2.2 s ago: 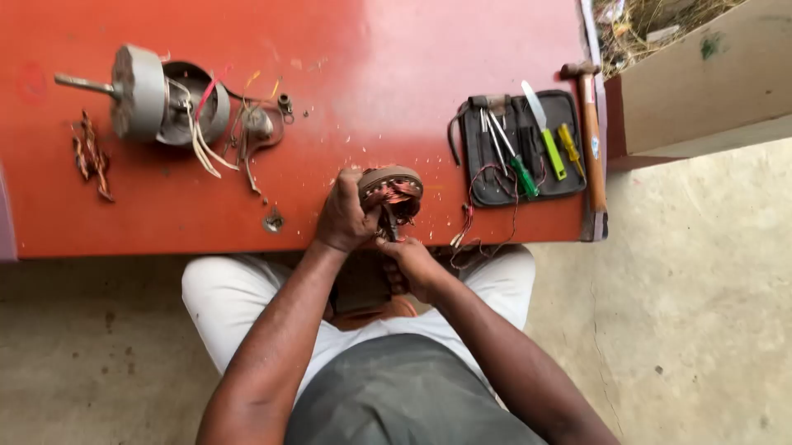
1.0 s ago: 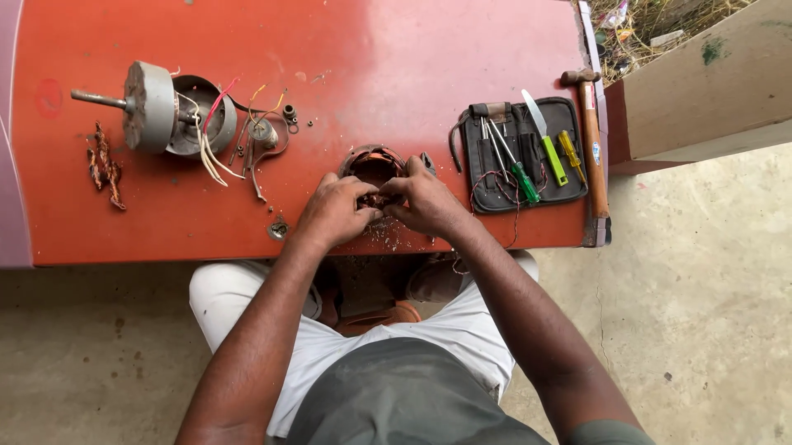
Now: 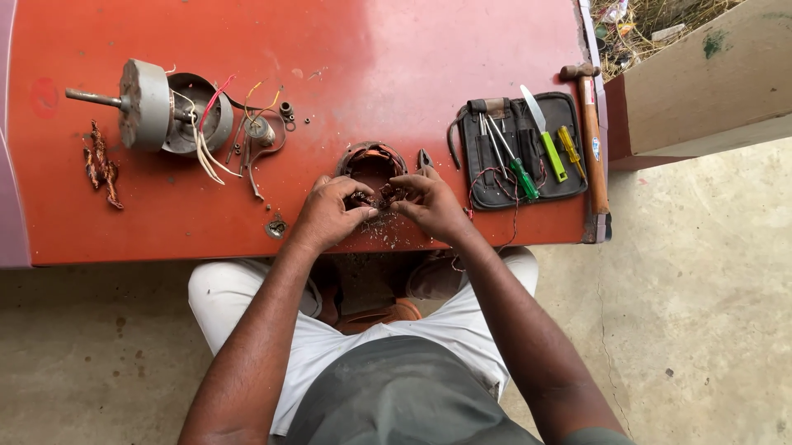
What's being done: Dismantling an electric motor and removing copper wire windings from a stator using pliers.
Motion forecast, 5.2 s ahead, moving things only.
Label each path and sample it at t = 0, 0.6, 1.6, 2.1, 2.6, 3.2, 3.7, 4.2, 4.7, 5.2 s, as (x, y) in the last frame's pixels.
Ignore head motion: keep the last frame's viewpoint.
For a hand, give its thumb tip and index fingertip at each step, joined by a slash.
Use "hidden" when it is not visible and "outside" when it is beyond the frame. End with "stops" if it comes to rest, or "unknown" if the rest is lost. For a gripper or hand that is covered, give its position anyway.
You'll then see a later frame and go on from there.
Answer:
stator with copper windings: (371, 174) (371, 173) (371, 173) (372, 175) (375, 181) (374, 177) (372, 178) (380, 183) (377, 179) (390, 194)
left hand: (374, 215)/(369, 195) (368, 215)/(361, 197) (357, 196)/(363, 192) (358, 197)/(364, 193) (365, 196)/(363, 174) (388, 209)/(386, 194) (391, 206)/(384, 204) (359, 196)/(364, 176) (396, 218)/(388, 183) (363, 220)/(365, 176)
right hand: (390, 206)/(389, 179) (389, 207)/(375, 199) (373, 203)/(373, 194) (363, 204)/(368, 197) (409, 192)/(406, 179) (397, 187)/(394, 183) (390, 195)/(390, 192) (432, 189)/(427, 176) (422, 232)/(421, 212) (401, 208)/(394, 171)

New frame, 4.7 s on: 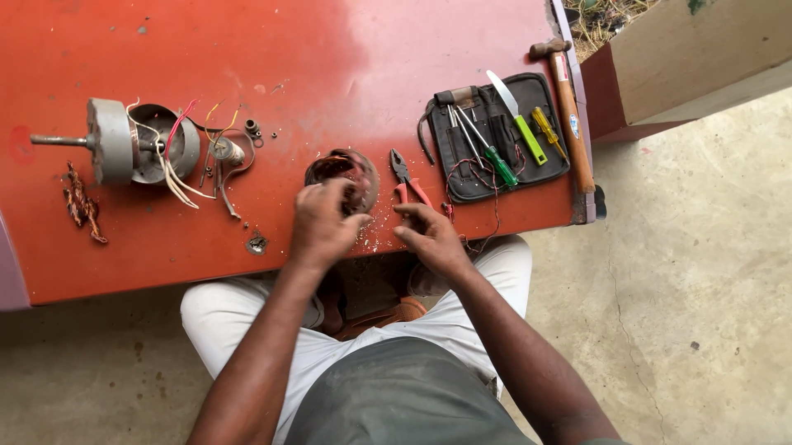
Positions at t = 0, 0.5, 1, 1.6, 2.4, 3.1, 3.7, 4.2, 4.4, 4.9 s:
stator with copper windings: (343, 180) (351, 196) (343, 181) (343, 171) (342, 173) (343, 178) (336, 176) (339, 181) (343, 181) (326, 171)
red-handled pliers: (407, 183) (407, 183) (407, 183) (407, 183) (407, 183) (407, 183) (407, 183) (407, 183) (407, 183) (392, 189)
left hand: (368, 218)/(354, 184) (320, 225)/(323, 180) (361, 198)/(336, 150) (340, 140)/(323, 150) (325, 139)/(317, 149) (322, 150)/(321, 151) (347, 181)/(320, 144) (332, 175)/(324, 150) (341, 179)/(326, 147) (350, 172)/(324, 148)
right hand: (396, 230)/(396, 209) (364, 209)/(359, 171) (352, 179)/(345, 147) (352, 193)/(351, 203) (352, 191)/(355, 205) (358, 198)/(365, 210) (346, 197)/(353, 205) (351, 202)/(367, 207) (356, 204)/(370, 208) (394, 226)/(416, 182)

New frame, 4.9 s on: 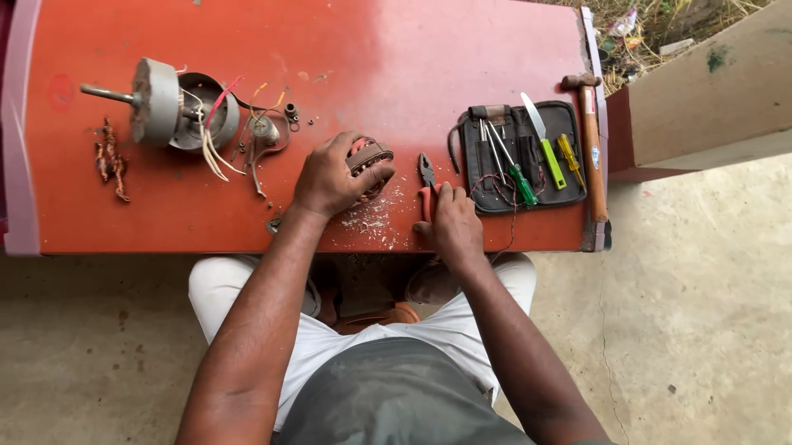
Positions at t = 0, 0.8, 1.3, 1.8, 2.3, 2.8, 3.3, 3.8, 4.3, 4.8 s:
stator with copper windings: (368, 164) (365, 168) (365, 168) (369, 165) (382, 142) (379, 146) (387, 147) (397, 142) stops
red-handled pliers: (429, 188) (376, 235) (374, 234) (384, 227) (406, 209) (407, 213) (406, 222) (415, 202) (402, 203) (390, 205)
left hand: (392, 168)/(367, 143) (382, 162)/(365, 147) (383, 164)/(366, 146) (379, 158)/(362, 143) (388, 123)/(366, 124) (384, 124)/(366, 122) (405, 134)/(380, 135) (414, 128)/(388, 131) (421, 133)/(392, 132) (423, 140)/(390, 134)
right hand: (417, 227)/(443, 188) (382, 262)/(375, 248) (382, 261)/(378, 240) (377, 256)/(374, 239) (377, 230)/(373, 211) (387, 238)/(380, 217) (394, 242)/(387, 209) (413, 225)/(411, 213) (412, 216)/(417, 221) (410, 216)/(411, 212)

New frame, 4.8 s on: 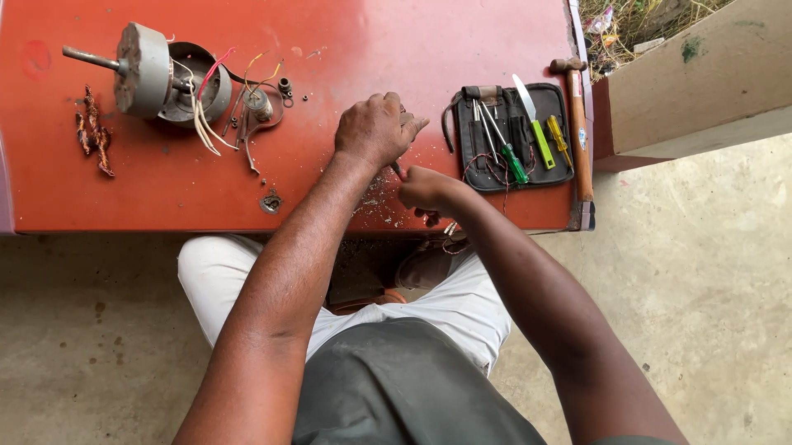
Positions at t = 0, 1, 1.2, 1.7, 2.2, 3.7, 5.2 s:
stator with copper windings: (403, 124) (393, 131) (386, 140) (395, 141) (400, 135) (403, 152) (402, 155)
red-handled pliers: (403, 177) (410, 186) (411, 184) (420, 183) (418, 190) (425, 202) (448, 146)
left hand: (426, 121)/(391, 116) (412, 116)/(388, 119) (398, 122)/(381, 117) (414, 123)/(383, 119) (421, 119)/(394, 111) (431, 140)/(399, 120) (421, 117)/(398, 115)
right hand: (410, 199)/(411, 195) (405, 218)/(394, 199) (405, 213)/(394, 197) (404, 208)/(395, 194) (399, 200)/(400, 189) (423, 225)/(418, 199) (412, 164)/(415, 171)

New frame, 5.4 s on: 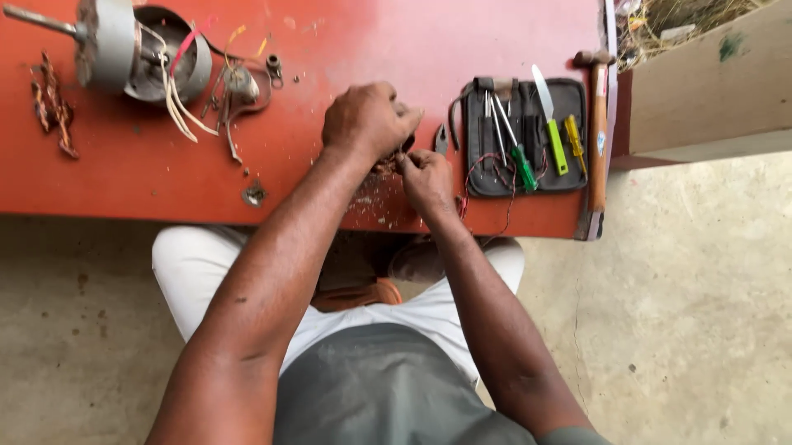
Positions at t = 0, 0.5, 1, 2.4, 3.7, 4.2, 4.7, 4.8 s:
stator with copper windings: (392, 146) (394, 145) (389, 154) (425, 162) (409, 168) (402, 163) stops
left hand: (417, 113)/(391, 109) (416, 114)/(391, 106) (411, 119)/(386, 106) (397, 165)/(393, 147) (375, 154)/(375, 152) (363, 151)/(365, 156) (354, 154)/(363, 147) (362, 156)/(359, 151)
right hand: (400, 156)/(402, 160) (402, 160)/(407, 179) (403, 160)/(409, 175) (439, 163)/(444, 142) (406, 177)/(428, 142) (417, 155)/(420, 136) (414, 160)/(419, 139) (411, 162)/(417, 140)

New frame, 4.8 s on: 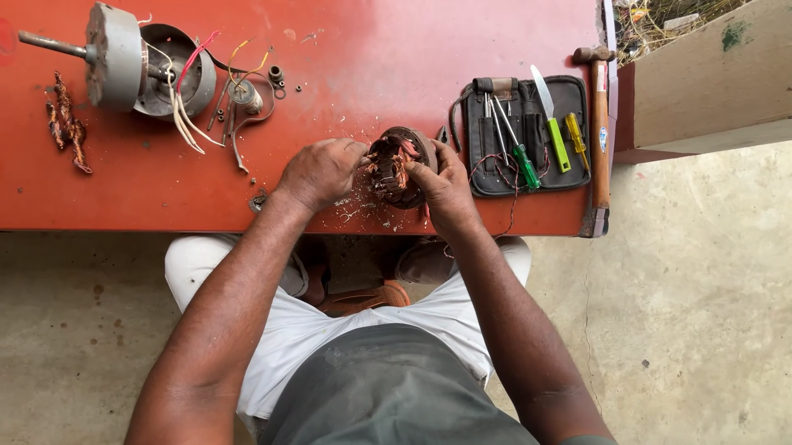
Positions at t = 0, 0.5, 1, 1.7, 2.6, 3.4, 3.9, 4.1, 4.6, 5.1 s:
stator with copper windings: (401, 167) (387, 168) (387, 168) (381, 163) (385, 149) (390, 158) stops
red-handled pliers: (428, 206) (428, 206) (428, 206) hidden (415, 242) (405, 232) (403, 227) (403, 226) (398, 234) (412, 249)
left hand: (362, 160)/(360, 155) (348, 156)/(359, 175) (359, 172)/(354, 167) (381, 186)/(379, 141) (392, 165)/(359, 141) (403, 181)/(370, 146) (401, 181)/(369, 146) (397, 175)/(365, 144) (399, 179)/(366, 147) (391, 177)/(363, 143)
right hand: (410, 164)/(416, 141) (384, 175)/(404, 139) (377, 184)/(400, 141) (382, 186)/(392, 130) (437, 278)/(405, 238) (425, 257)/(404, 239) (406, 256)/(397, 236) (408, 260)/(392, 230) (411, 267)/(389, 244) (421, 278)/(407, 252)

